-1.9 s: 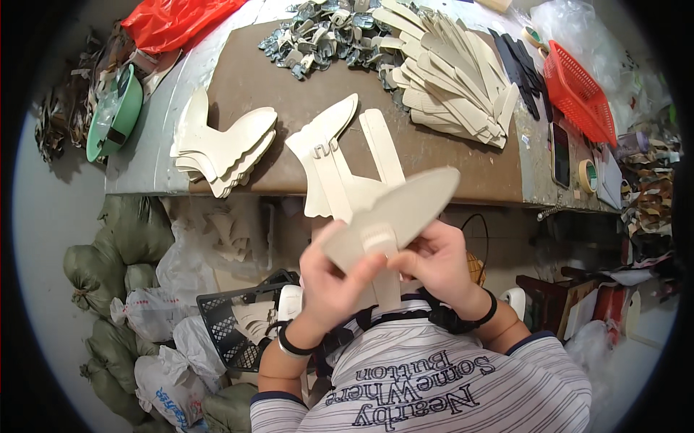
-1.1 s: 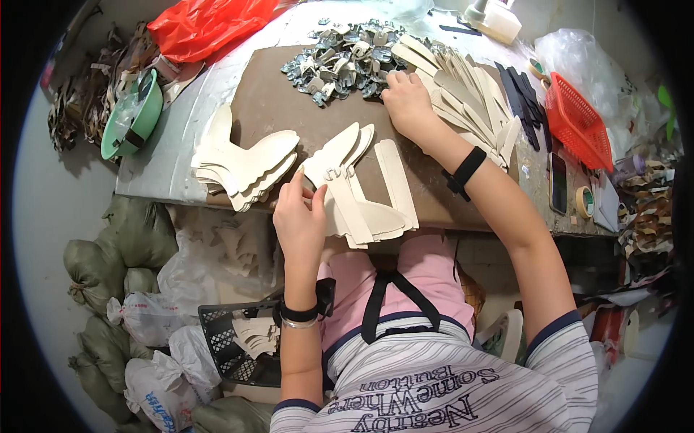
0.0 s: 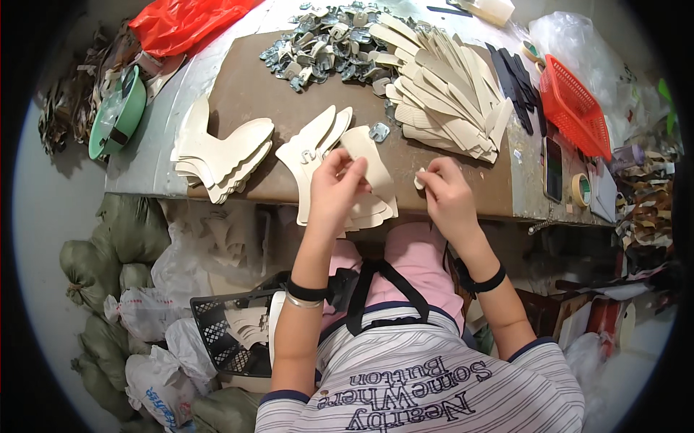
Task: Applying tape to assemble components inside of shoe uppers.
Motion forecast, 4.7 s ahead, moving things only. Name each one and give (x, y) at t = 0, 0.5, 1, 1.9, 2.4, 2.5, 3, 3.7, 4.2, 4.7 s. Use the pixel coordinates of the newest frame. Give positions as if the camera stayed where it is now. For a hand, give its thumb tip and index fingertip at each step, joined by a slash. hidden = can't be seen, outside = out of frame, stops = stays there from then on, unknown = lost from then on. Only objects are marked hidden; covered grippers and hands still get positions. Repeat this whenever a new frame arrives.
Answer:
cream strap: (369, 162) (378, 196) (388, 218) (394, 245) (399, 243) (401, 244) (401, 244) (389, 252) (405, 233) (376, 249)
cream-covered metal buckle: (420, 180) (424, 187) (398, 222) (404, 243) (403, 249) (402, 251) (369, 268) (369, 270) (376, 268) (366, 285)
left hand: (360, 159)/(360, 156) (362, 184)/(369, 184) (376, 224)/(374, 214) (384, 249)/(384, 239) (391, 265)/(379, 252) (391, 265)/(378, 252) (350, 262)/(359, 252) (366, 276)/(359, 264) (372, 273)/(359, 259) (385, 284)/(373, 272)
right hand: (430, 183)/(424, 170) (429, 194)/(425, 179) (398, 230)/(401, 216) (407, 244)/(412, 233) (399, 253)/(411, 247) (400, 257)/(412, 251) (382, 274)/(396, 265) (385, 271)/(398, 269) (387, 269)/(395, 263) (387, 274)/(389, 270)

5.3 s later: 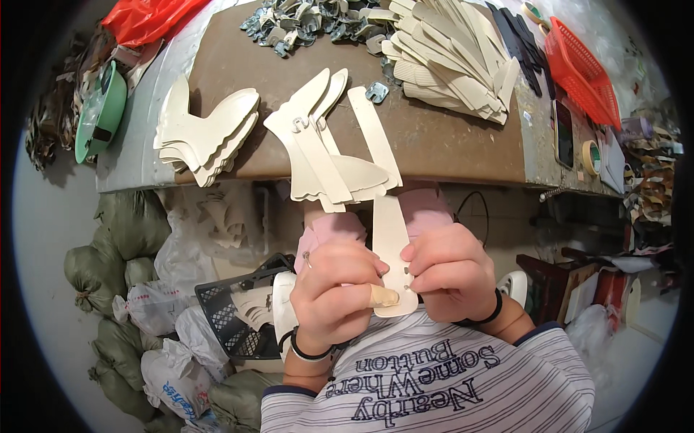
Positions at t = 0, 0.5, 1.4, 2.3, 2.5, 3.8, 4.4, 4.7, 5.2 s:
cream strap: (391, 251) (394, 255) (401, 251) (412, 249) (426, 238) (367, 249) (389, 246) (389, 206) hidden
cream-covered metal buckle: hidden hidden hidden (410, 261) (433, 227) (388, 237) (402, 232) hidden hidden
cream scalloped shoe upper: (203, 129) (203, 129) (203, 129) (203, 129) (202, 125) (351, 200) (387, 209) (405, 235) (377, 267)
left hand: (388, 292)/(390, 288) (379, 297)/(382, 294) (384, 304)/(389, 294) (386, 250)/(387, 237) (192, 133)/(181, 134) (312, 230)/(306, 206) (363, 249)/(359, 235) (385, 271)/(364, 245) (364, 276)/(346, 268)
right hand: (414, 269)/(413, 277) (423, 277)/(417, 282) (421, 297)/(420, 296) (414, 260)/(412, 250) (431, 248)/(429, 233) (388, 246)/(385, 227) (402, 240)/(403, 221) (394, 256)/(387, 242) (377, 285)/(393, 271)

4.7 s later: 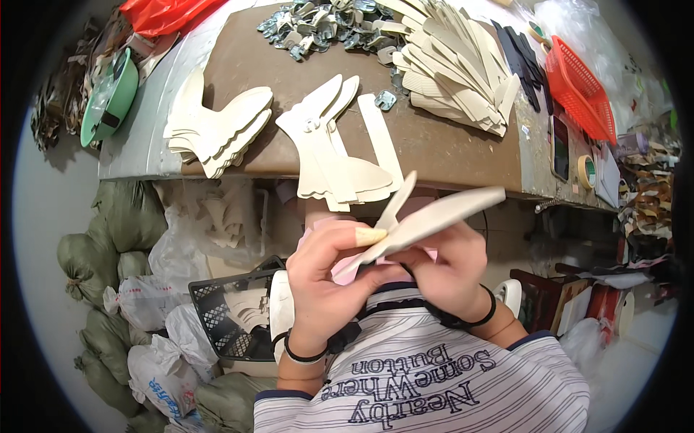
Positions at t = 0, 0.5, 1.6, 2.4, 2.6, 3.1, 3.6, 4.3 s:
cream strap: (395, 206) hidden hidden hidden hidden (338, 199) (337, 163) (337, 163)
cream-covered metal buckle: hidden hidden hidden hidden hidden (308, 145) (309, 125) (311, 129)
cream scalloped shoe upper: (412, 229) (392, 255) (400, 287) (403, 297) (406, 296) (321, 166) (328, 146) (329, 142)
cream strap: (381, 139) (381, 139) (381, 139) (381, 139) (381, 139) (381, 139) (381, 139) (399, 146)
cream-covered metal buckle: (385, 101) (385, 101) (385, 101) (385, 101) (385, 101) (385, 101) (407, 102) (454, 163)
left hand: (391, 264)/(373, 237) (373, 265)/(355, 258) (398, 319)/(379, 301) (395, 316)/(388, 318) (391, 323)/(383, 315) (296, 146)/(290, 139) (324, 128)/(308, 111) (387, 136)/(381, 117)
right hand: (400, 250)/(395, 234) (384, 276)/(402, 259) (410, 304)/(404, 296) (414, 310)/(412, 314) (413, 310)/(412, 322) (411, 137)/(405, 122) (411, 115)/(404, 93) (454, 168)/(453, 156)

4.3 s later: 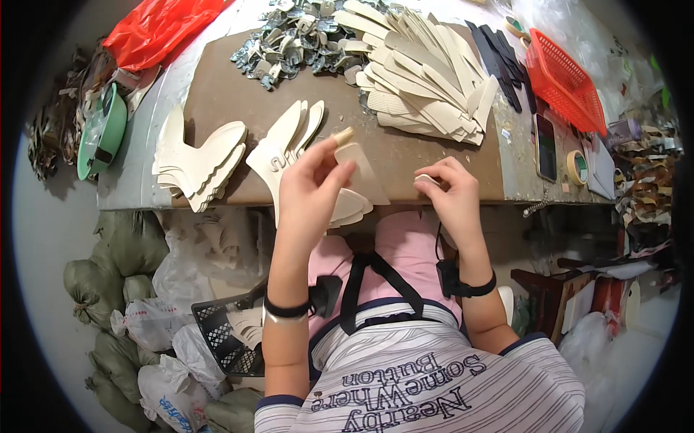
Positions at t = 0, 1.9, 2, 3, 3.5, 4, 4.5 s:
cream strap: (361, 173) (356, 232) (357, 232) (349, 268) (340, 256) (338, 264) (345, 269)
cream-covered metal buckle: (425, 180) (343, 240) (343, 240) (343, 281) (307, 267) (324, 277) (342, 277)
left hand: (351, 163)/(345, 144) (341, 254)/(323, 214) (341, 254)/(323, 214) (349, 291)/(335, 262) (300, 274)/(306, 253) (316, 278)/(315, 259) (337, 283)/(328, 267)
right hand: (426, 185)/(424, 172) (402, 218)/(408, 173) (400, 224)/(407, 181) (358, 285)/(365, 274) (470, 238)/(477, 222) (346, 289)/(346, 260) (356, 282)/(357, 263)

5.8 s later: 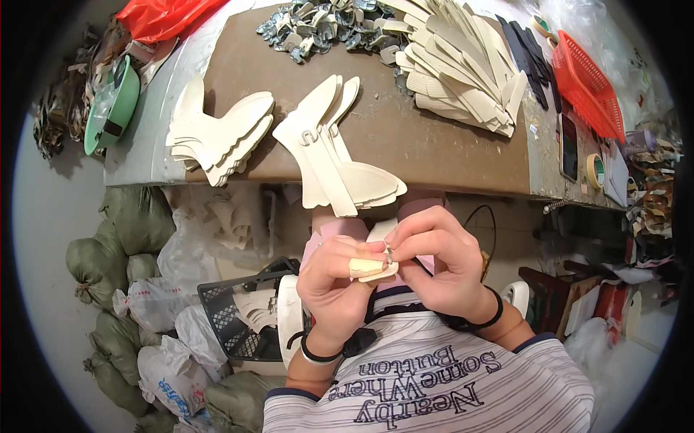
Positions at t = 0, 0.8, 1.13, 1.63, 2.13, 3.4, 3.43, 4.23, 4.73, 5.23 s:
cream strap: (380, 238) (389, 276) (411, 243) (397, 266) (412, 273) hidden hidden hidden hidden (349, 295)
cream-covered metal buckle: (381, 273) (398, 281) (423, 233) (407, 251) (424, 253) hidden hidden hidden hidden (363, 283)
cream scalloped shoe upper: (216, 127) (216, 127) (217, 125) (219, 127) (203, 171) (414, 227) (426, 218) (330, 238) (347, 279) (364, 255)
left hand: (395, 270)/(372, 267) (402, 276)/(391, 269) (203, 136)/(181, 135) (206, 134)/(174, 133) (182, 173)/(178, 162) (379, 275)/(348, 260) (390, 272)/(360, 258) (338, 272)/(312, 267) (323, 297)/(331, 284) (310, 282)/(336, 262)
right hand: (394, 260)/(397, 253) (412, 264)/(406, 262) (421, 252)/(424, 231) (412, 266)/(405, 240) (423, 267)/(420, 246) (393, 235)/(391, 209) (408, 231)/(407, 205) (347, 251)/(362, 217) (372, 292)/(367, 285) (383, 282)/(390, 270)

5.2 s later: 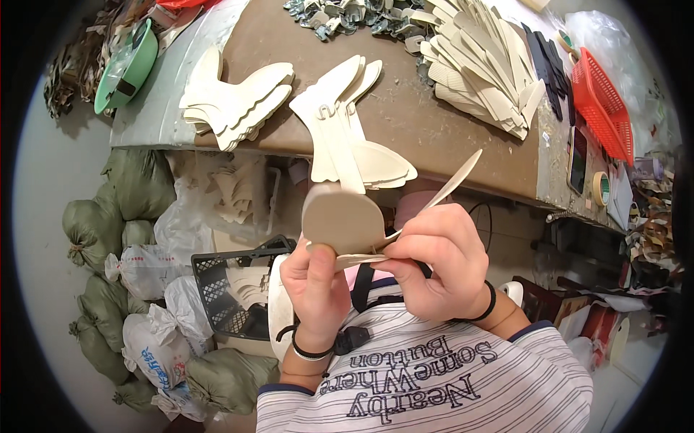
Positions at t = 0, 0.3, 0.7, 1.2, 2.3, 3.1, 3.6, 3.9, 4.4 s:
cream strap: (352, 261) hidden hidden hidden hidden (328, 148) stops
cream-covered metal buckle: (363, 259) hidden hidden hidden hidden (331, 108) stops
cream scalloped shoe upper: (369, 227) (390, 269) (393, 276) (382, 276) (390, 273) (334, 126) stops
cream-covered metal buckle: hidden hidden hidden hidden hidden hidden hidden (435, 49) (489, 115)
left hand: (309, 251)/(338, 235) (387, 290)/(370, 266) (385, 309)/(383, 290) (379, 284)/(356, 265) (379, 290)/(368, 268) (228, 112)/(221, 105) (338, 143)/(335, 136) (381, 144)/(378, 134) (478, 122)/(455, 91)
right hand: (383, 261)/(395, 246) (393, 272)/(389, 263) (405, 289)/(405, 284) (401, 290)/(393, 285) (397, 284)/(394, 277) (400, 109)/(395, 97) (382, 30)/(382, 26) (448, 53)/(447, 49) (500, 117)/(500, 113)

